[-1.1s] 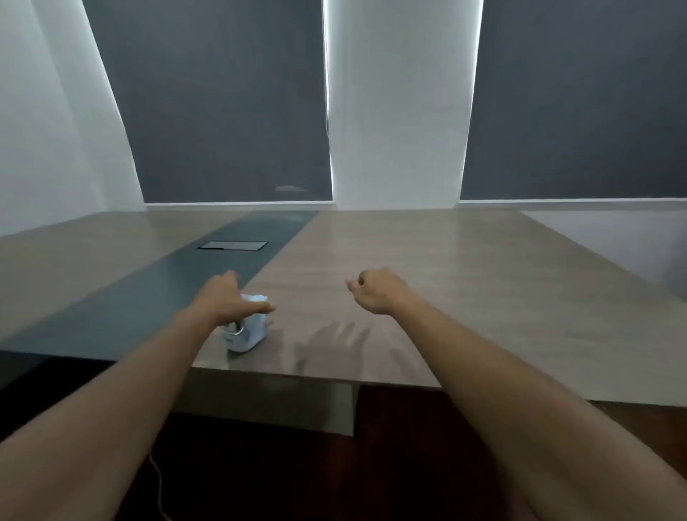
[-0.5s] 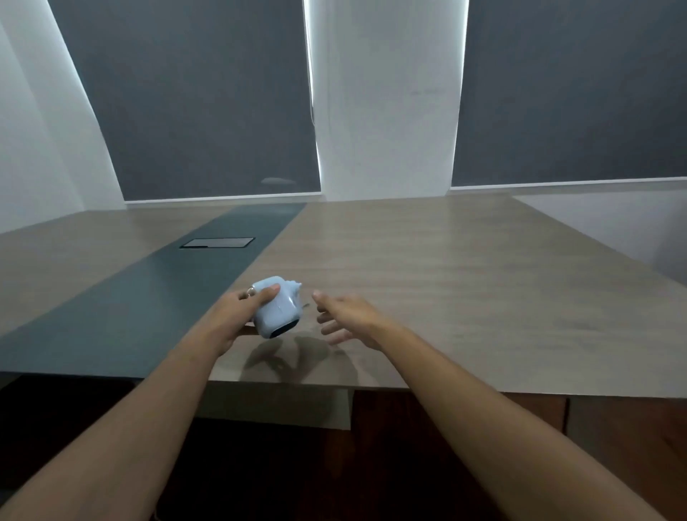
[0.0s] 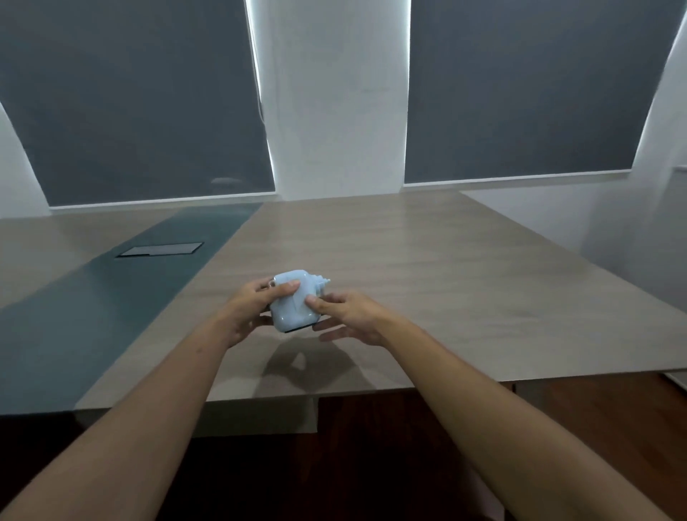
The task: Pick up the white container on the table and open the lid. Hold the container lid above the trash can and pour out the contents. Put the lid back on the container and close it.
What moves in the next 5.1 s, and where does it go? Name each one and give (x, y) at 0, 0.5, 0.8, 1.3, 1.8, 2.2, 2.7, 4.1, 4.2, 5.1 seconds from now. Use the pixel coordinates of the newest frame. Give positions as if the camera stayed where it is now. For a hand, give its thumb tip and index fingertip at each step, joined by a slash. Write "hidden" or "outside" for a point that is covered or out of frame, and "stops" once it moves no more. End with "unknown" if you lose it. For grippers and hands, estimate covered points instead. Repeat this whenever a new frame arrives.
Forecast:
light blue pencil sharpener body: (295, 301) (317, 298) (325, 298) (342, 306) (347, 316) stops
translucent blue shavings drawer: hidden (346, 305) (369, 306) (409, 302) (577, 328) outside outside outside outside (513, 332)
left hand: (302, 287)/(300, 287) (323, 286)/(321, 281) (332, 296)/(318, 277) (355, 296)/(328, 274) (557, 271)/(533, 261) outside outside outside outside (465, 370)/(456, 353)
right hand: (307, 299)/(307, 307) (350, 295)/(343, 302) (382, 304)/(377, 296) (425, 305)/(419, 292) (614, 346)/(594, 319) outside outside outside outside (504, 305)/(489, 334)

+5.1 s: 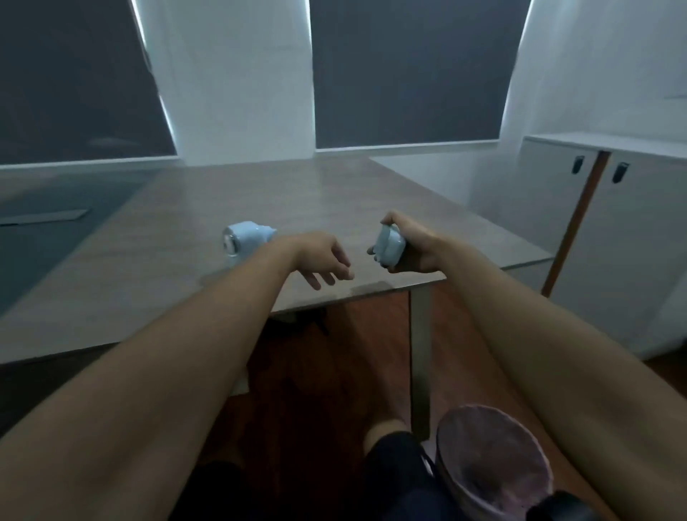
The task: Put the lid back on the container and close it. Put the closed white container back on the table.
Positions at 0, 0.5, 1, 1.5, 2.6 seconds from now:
light blue pencil sharpener body: (248, 242) (244, 244) (241, 238) (251, 220) (82, 272)
translucent blue shavings drawer: (389, 246) (295, 236) (278, 229) hidden hidden
left hand: (351, 276)/(347, 268) (254, 244)/(225, 224) (238, 220)/(229, 236) (247, 205)/(242, 218) (105, 265)/(54, 271)
right hand: (380, 224)/(372, 251) (293, 214)/(296, 226) (283, 212)/(280, 223) (266, 212)/(269, 224) (183, 243)/(187, 251)

